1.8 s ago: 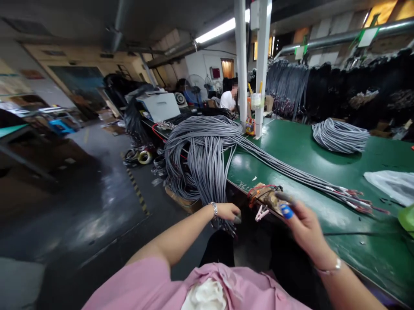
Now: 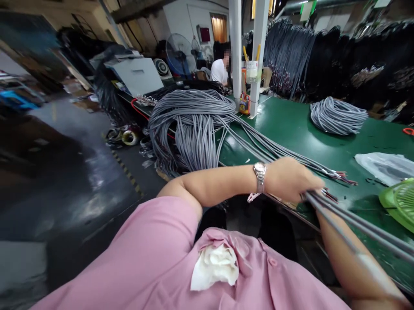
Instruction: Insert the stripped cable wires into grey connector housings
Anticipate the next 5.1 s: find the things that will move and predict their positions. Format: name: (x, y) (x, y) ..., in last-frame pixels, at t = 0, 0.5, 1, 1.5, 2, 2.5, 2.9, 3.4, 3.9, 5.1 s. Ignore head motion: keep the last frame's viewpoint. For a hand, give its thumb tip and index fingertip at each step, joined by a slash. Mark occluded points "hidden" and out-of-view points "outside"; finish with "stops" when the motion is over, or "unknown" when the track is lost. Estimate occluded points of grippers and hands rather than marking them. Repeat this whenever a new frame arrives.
bunch of grey cables with stripped ends: (317, 199) (222, 234) (223, 232) (226, 235) (228, 218) (224, 216) (227, 215) (231, 217) (224, 213) (222, 212)
left hand: (306, 192)/(309, 191) (223, 255)/(224, 254) (224, 244)/(222, 246) (232, 253)/(234, 255) (237, 223)/(244, 217) (234, 219)/(235, 214) (237, 223)/(235, 230) (242, 224)/(238, 226) (236, 218)/(234, 225) (235, 216)/(232, 224)

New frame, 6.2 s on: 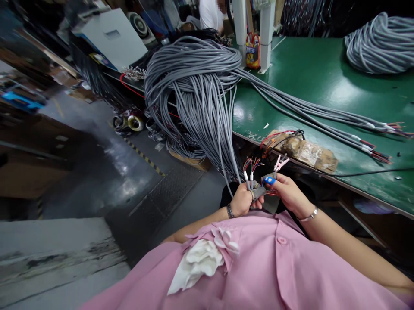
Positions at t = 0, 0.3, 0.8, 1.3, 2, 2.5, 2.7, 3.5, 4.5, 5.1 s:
bunch of grey cables with stripped ends: (250, 183) (249, 183) (251, 176) (259, 172) (260, 171) (258, 172) (261, 170) (258, 174) (257, 178) (257, 184)
left hand: (265, 188)/(261, 197) (264, 187)/(261, 195) (269, 185)/(264, 190) (277, 183)/(271, 187) (277, 180)/(271, 184) (277, 182)/(271, 186) (278, 180)/(274, 184) (277, 182)/(272, 189) (274, 184)/(269, 192) (272, 190)/(269, 197)
right hand: (268, 179)/(267, 182) (268, 180)/(269, 183) (290, 160)/(277, 167) (291, 156)/(278, 163) (295, 155)/(278, 162) (288, 158)/(279, 164) (288, 157)/(280, 165) (287, 160)/(279, 167) (289, 167)/(277, 177) (272, 186)/(271, 186)

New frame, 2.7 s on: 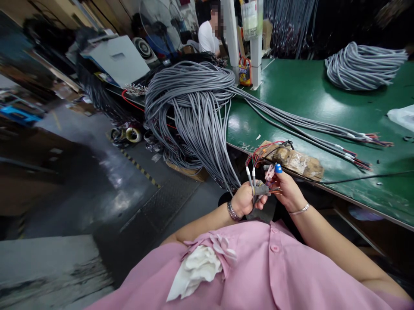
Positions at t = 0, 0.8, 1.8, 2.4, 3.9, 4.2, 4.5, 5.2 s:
bunch of grey cables with stripped ends: (252, 179) (250, 183) (249, 187) (249, 193) (247, 186) (249, 182) (252, 183) (258, 195)
left hand: (268, 189)/(265, 193) (267, 190)/(263, 197) (264, 192)/(261, 201) (263, 198)/(261, 205) (262, 188)/(261, 197) (262, 183)/(261, 191) (265, 184)/(263, 191) (269, 201)/(264, 205)
right hand: (277, 166)/(270, 174) (276, 169)/(269, 176) (278, 175)/(268, 185) (263, 194)/(262, 195) (280, 166)/(269, 174) (277, 167)/(269, 173) (277, 166)/(270, 172) (263, 192)/(262, 193)

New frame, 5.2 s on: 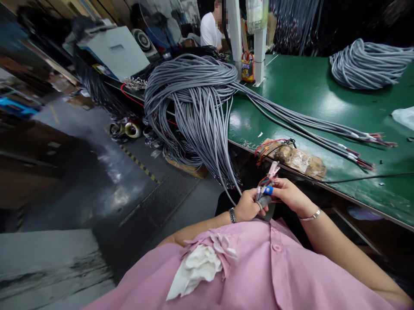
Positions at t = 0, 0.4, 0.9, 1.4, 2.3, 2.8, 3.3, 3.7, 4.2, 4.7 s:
bunch of grey cables with stripped ends: (260, 193) (252, 186) (248, 190) (246, 187) (246, 187) (241, 182) (250, 177) stops
left hand: (271, 199)/(266, 203) (264, 189)/(263, 196) (263, 194)/(262, 204) (260, 190)/(261, 198) (261, 189)/(261, 197) (258, 185)/(257, 192) (267, 182)/(264, 190) stops
right hand: (266, 190)/(264, 190) (269, 189)/(270, 192) (263, 190)/(264, 191) (262, 186)/(266, 190) (262, 185)/(264, 187) (284, 173)/(273, 179) unknown

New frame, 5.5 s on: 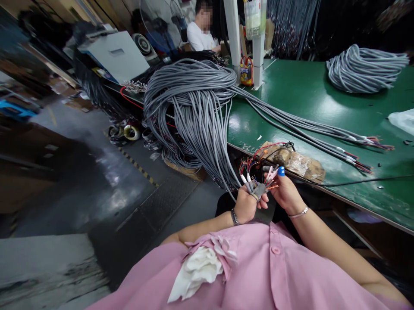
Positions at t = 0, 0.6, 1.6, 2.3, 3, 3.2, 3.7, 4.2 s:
bunch of grey cables with stripped ends: (248, 183) (246, 190) (252, 194) (243, 188) (251, 180) (254, 180) (251, 186) (253, 182)
left hand: (264, 185)/(264, 195) (261, 192)/(261, 203) (266, 200)/(264, 208) (257, 191)/(257, 197) (267, 186)/(266, 193) (269, 188)/(267, 195) (268, 193)/(265, 201) (269, 189)/(267, 196)
right hand: (280, 170)/(268, 177) (279, 175)/(267, 186) (262, 193)/(264, 195) (268, 187)/(267, 190) (282, 167)/(267, 176) (281, 166)/(271, 176) (285, 166)/(270, 173) (279, 168)/(272, 175)

